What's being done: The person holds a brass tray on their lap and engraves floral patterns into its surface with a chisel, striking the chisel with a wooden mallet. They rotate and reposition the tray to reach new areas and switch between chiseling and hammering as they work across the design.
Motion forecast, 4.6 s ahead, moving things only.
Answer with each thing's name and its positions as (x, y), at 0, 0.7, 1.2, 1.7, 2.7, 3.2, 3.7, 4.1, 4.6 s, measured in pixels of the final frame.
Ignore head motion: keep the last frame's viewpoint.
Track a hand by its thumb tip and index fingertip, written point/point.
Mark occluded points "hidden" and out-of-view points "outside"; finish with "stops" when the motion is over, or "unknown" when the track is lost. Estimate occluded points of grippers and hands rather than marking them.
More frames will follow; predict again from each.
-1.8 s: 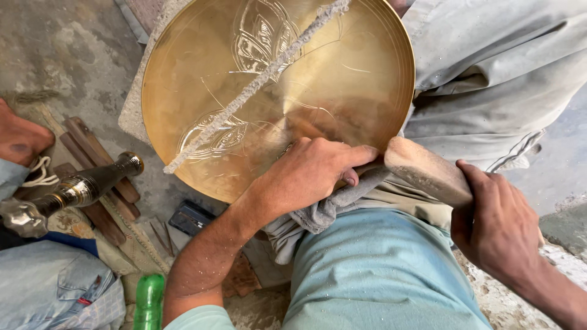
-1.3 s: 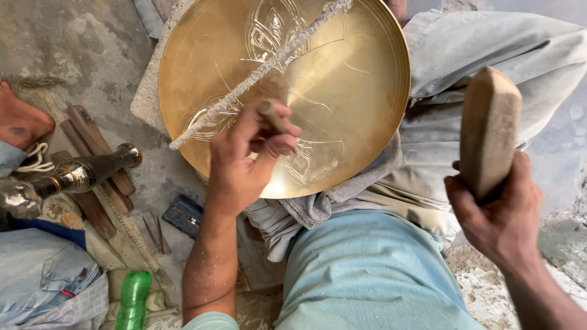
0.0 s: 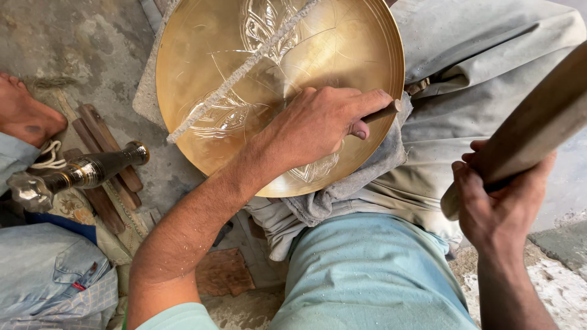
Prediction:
small engraving chisel: (378, 114) (367, 113) (351, 112) (337, 113) (318, 120) (319, 123) (324, 126) (329, 128) (336, 135)
wooden mallet stick: (518, 133) (484, 111) (499, 80) (493, 70) (397, 91) (418, 70) (422, 79) (422, 96) (416, 135)
left hand: (363, 126)/(385, 100) (356, 128)/(370, 104) (337, 125)/(354, 105) (329, 128)/(339, 101) (328, 132)/(318, 110) (327, 138)/(319, 112) (328, 142)/(322, 117) (327, 144)/(325, 125) (327, 147)/(334, 129)
right hand: (466, 164)/(506, 135) (460, 152)/(487, 119) (460, 134)/(479, 93) (455, 117)/(474, 67) (449, 114)/(448, 58) (441, 116)/(433, 70) (451, 143)/(448, 88) (446, 151)/(443, 104) (447, 191)/(446, 143)

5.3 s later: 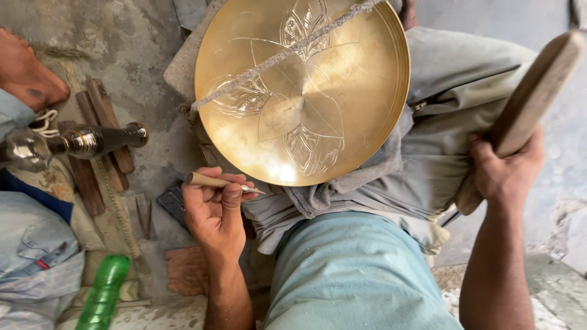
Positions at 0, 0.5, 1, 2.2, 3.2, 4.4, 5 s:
small engraving chisel: (223, 183) (220, 202) (325, 104) (214, 171) (265, 140) (254, 136) (345, 152)
wooden mallet stick: (523, 119) (514, 116) (519, 103) (531, 103) (525, 94) (540, 83) hidden
left hand: (235, 185)/(219, 170) (233, 201)/(218, 188) (340, 127)/(325, 98) (233, 164)/(214, 158) (283, 136)/(266, 135) (276, 133)/(254, 127) (345, 168)/(336, 151)
right hand: (478, 140)/(503, 127) (466, 144)/(496, 134) (477, 119)/(505, 106) (486, 125)/(509, 111) (486, 91)/(509, 77) (510, 60)/(520, 51) (416, 155)/(411, 126)

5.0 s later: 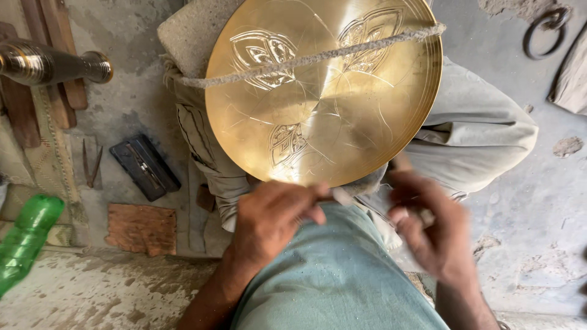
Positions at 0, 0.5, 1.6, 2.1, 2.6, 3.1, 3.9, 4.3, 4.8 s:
round engraved brass tray: (324, 84) (324, 84) (319, 79) (321, 80) (320, 87) (323, 93) (318, 97) (315, 103) (325, 88)
small engraving chisel: (330, 195) (369, 186) (338, 160) (340, 161) (350, 165) (362, 170) (329, 191) (408, 179) (313, 239)
left hand: (326, 210)/(322, 192) (281, 201)/(261, 184) (285, 187)/(271, 163) (285, 188)/(273, 165) (285, 189)/(273, 167) (289, 185)/(272, 173) (289, 186)/(273, 173) (284, 189)/(267, 174) (323, 246)/(320, 221)
right hand: (391, 211)/(395, 180) (352, 178)/(346, 167) (316, 161)/(314, 153) (317, 160)/(316, 152) (327, 160)/(328, 159) (340, 164)/(343, 159) (315, 182)/(314, 176) (394, 170)/(395, 166) (326, 252)/(336, 237)

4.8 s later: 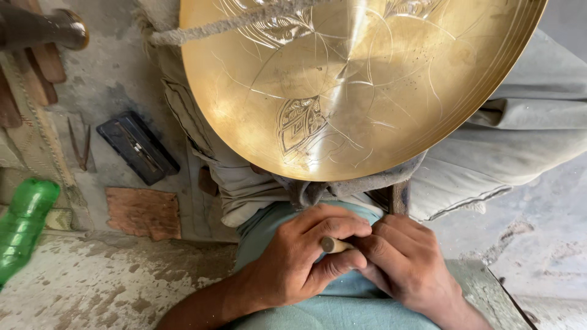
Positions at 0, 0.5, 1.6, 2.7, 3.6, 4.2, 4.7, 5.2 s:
small engraving chisel: (341, 246) (241, 164) (310, 142) (383, 102) (399, 113) (334, 115) (312, 89) (370, 105)
wooden mallet stick: (399, 198) (406, 205) (419, 82) (579, 79) (578, 100) (455, 71) (464, 118) outside
left hand: (357, 262)/(352, 226) (269, 175)/(241, 151) (336, 128)/(312, 127) (379, 122)/(382, 95) (380, 135)/(403, 97) (353, 121)/(333, 86) (344, 110)/(317, 87) (363, 131)/(368, 87)
right hand: (354, 257)/(368, 240) (398, 188)/(425, 162) (553, 54)/outside (585, 147)/outside (536, 146)/(580, 104) outside (584, 130)/(547, 76) (542, 150)/(557, 95)

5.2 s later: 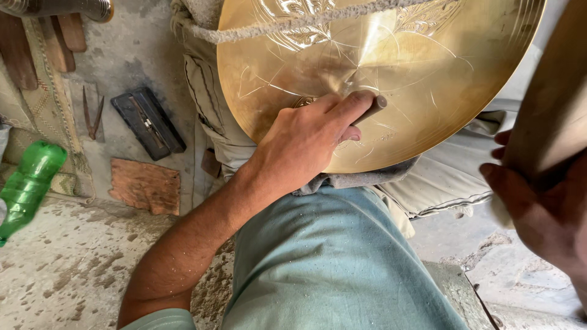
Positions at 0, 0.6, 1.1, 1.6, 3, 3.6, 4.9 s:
small engraving chisel: (367, 112) (337, 101) (305, 141) (295, 126) (360, 109) (357, 106) (306, 138)
wooden mallet stick: (550, 101) (462, 49) (363, 99) (414, 63) (474, 109) (460, 92) (364, 92)
left hand: (358, 133)/(367, 97) (345, 122)/(334, 91) (326, 132)/(304, 131) (323, 125)/(299, 126) (362, 128)/(362, 94) (365, 124)/(361, 89) (328, 123)/(305, 120)
right hand: (501, 165)/(516, 122) (511, 110)/(506, 44) (454, 99)/(427, 50) (505, 65)/(478, 5) (557, 158)/(556, 94) (549, 122)/(529, 69) (506, 102)/(467, 25)

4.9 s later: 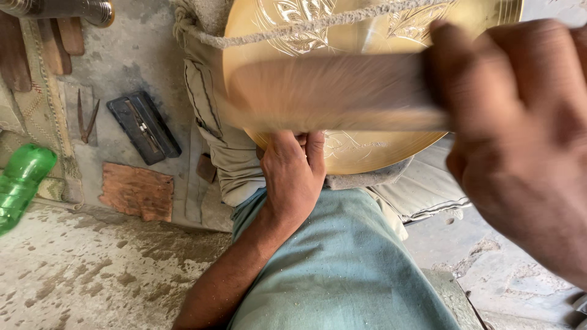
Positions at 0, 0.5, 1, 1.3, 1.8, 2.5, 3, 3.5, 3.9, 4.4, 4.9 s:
small engraving chisel: (302, 140) (302, 134) (296, 100) (388, 116) (394, 156) (383, 184) (378, 183) (378, 178) (386, 154) (351, 120) (340, 119)
wooden mallet stick: (358, 92) (370, 101) (527, 139) (508, 177) (456, 199) (399, 218) (420, 227) (425, 231) (417, 202) (458, 187) (417, 142)
left hand: (323, 126)/(300, 123) (324, 130)/(307, 128) (320, 111)/(302, 97) (383, 143)/(399, 103) (373, 157)/(405, 148) (367, 167)/(377, 169) (365, 164)/(375, 172) (364, 161)/(372, 163) (365, 152)/(380, 141) (339, 139)/(352, 110) (335, 141)/(346, 109)
right hand: (485, 102)/(449, 31) (451, 106)/(431, 46) (516, 174)/(547, 136) (459, 205)/(489, 192) (417, 220)/(439, 212) (382, 227)/(410, 226) (381, 228)/(412, 227) (386, 218)/(419, 216) (397, 218)/(426, 207) (424, 193)/(442, 182) (429, 176)/(446, 151)

